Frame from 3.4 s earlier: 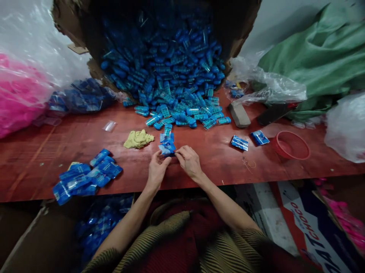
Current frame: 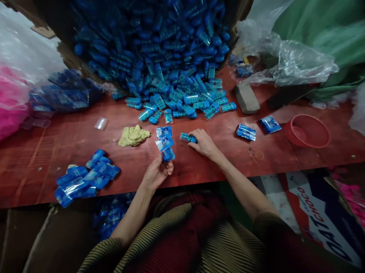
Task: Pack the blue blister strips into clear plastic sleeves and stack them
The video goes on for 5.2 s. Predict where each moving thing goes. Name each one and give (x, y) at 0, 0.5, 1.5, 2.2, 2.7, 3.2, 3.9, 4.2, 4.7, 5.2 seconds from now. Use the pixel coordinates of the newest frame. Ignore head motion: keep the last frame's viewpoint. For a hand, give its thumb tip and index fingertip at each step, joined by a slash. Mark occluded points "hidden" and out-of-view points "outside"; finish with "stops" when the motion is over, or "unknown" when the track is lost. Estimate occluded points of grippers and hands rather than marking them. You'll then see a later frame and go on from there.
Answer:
blue printed plastic sleeve: (168, 155) (170, 149) (172, 154) (174, 154) (179, 158) (180, 160) (181, 159) (177, 159) (121, 158) (121, 158)
blue blister strip pack: (188, 138) (189, 152) (189, 155) (183, 156) (182, 159) (182, 162) (183, 161) (179, 160) (121, 158) (121, 158)
left hand: (164, 152)/(168, 159) (166, 151)/(168, 157) (166, 152)/(169, 157) (175, 151)/(173, 152) (177, 153)/(178, 150) (181, 159)/(183, 153) (185, 159)/(189, 157) (182, 160)/(185, 159) (139, 159)/(149, 158) (162, 151)/(162, 149)
right hand: (189, 143)/(188, 137) (190, 158)/(184, 148) (193, 161)/(186, 152) (185, 164)/(180, 155) (184, 163)/(184, 156) (184, 177)/(181, 146) (184, 171)/(182, 148) (179, 170)/(177, 150) (169, 145)/(166, 142) (167, 143)/(167, 144)

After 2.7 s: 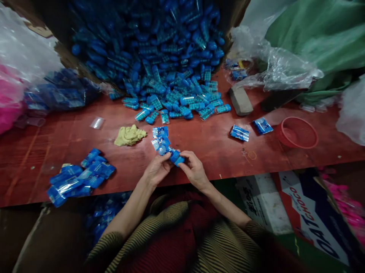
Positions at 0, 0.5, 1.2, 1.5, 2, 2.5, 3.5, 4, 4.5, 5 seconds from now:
blue printed plastic sleeve: (175, 157) (175, 159) (175, 159) (172, 159) (116, 157) stops
blue blister strip pack: (177, 159) (176, 161) (178, 160) (174, 159) (116, 157) stops
blue printed plastic sleeve: (160, 143) (160, 143) (160, 143) (160, 143) (158, 144) (160, 144) (157, 147) (166, 146) (164, 146) (170, 140)
left hand: (172, 152)/(173, 150) (175, 158)/(177, 152) (180, 158)/(183, 156) (176, 159)/(180, 158) (134, 158)/(144, 157) (157, 151)/(158, 149) (161, 146)/(159, 148) (168, 145)/(166, 147) (166, 145)/(164, 147) (174, 140)/(171, 143)
right hand: (179, 162)/(179, 155) (178, 175)/(176, 145) (178, 169)/(177, 148) (173, 169)/(172, 150) (165, 145)/(162, 142) (163, 143)/(163, 144) (164, 149)/(164, 153) (170, 145)/(171, 149) (166, 143)/(166, 147) (174, 138)/(176, 144)

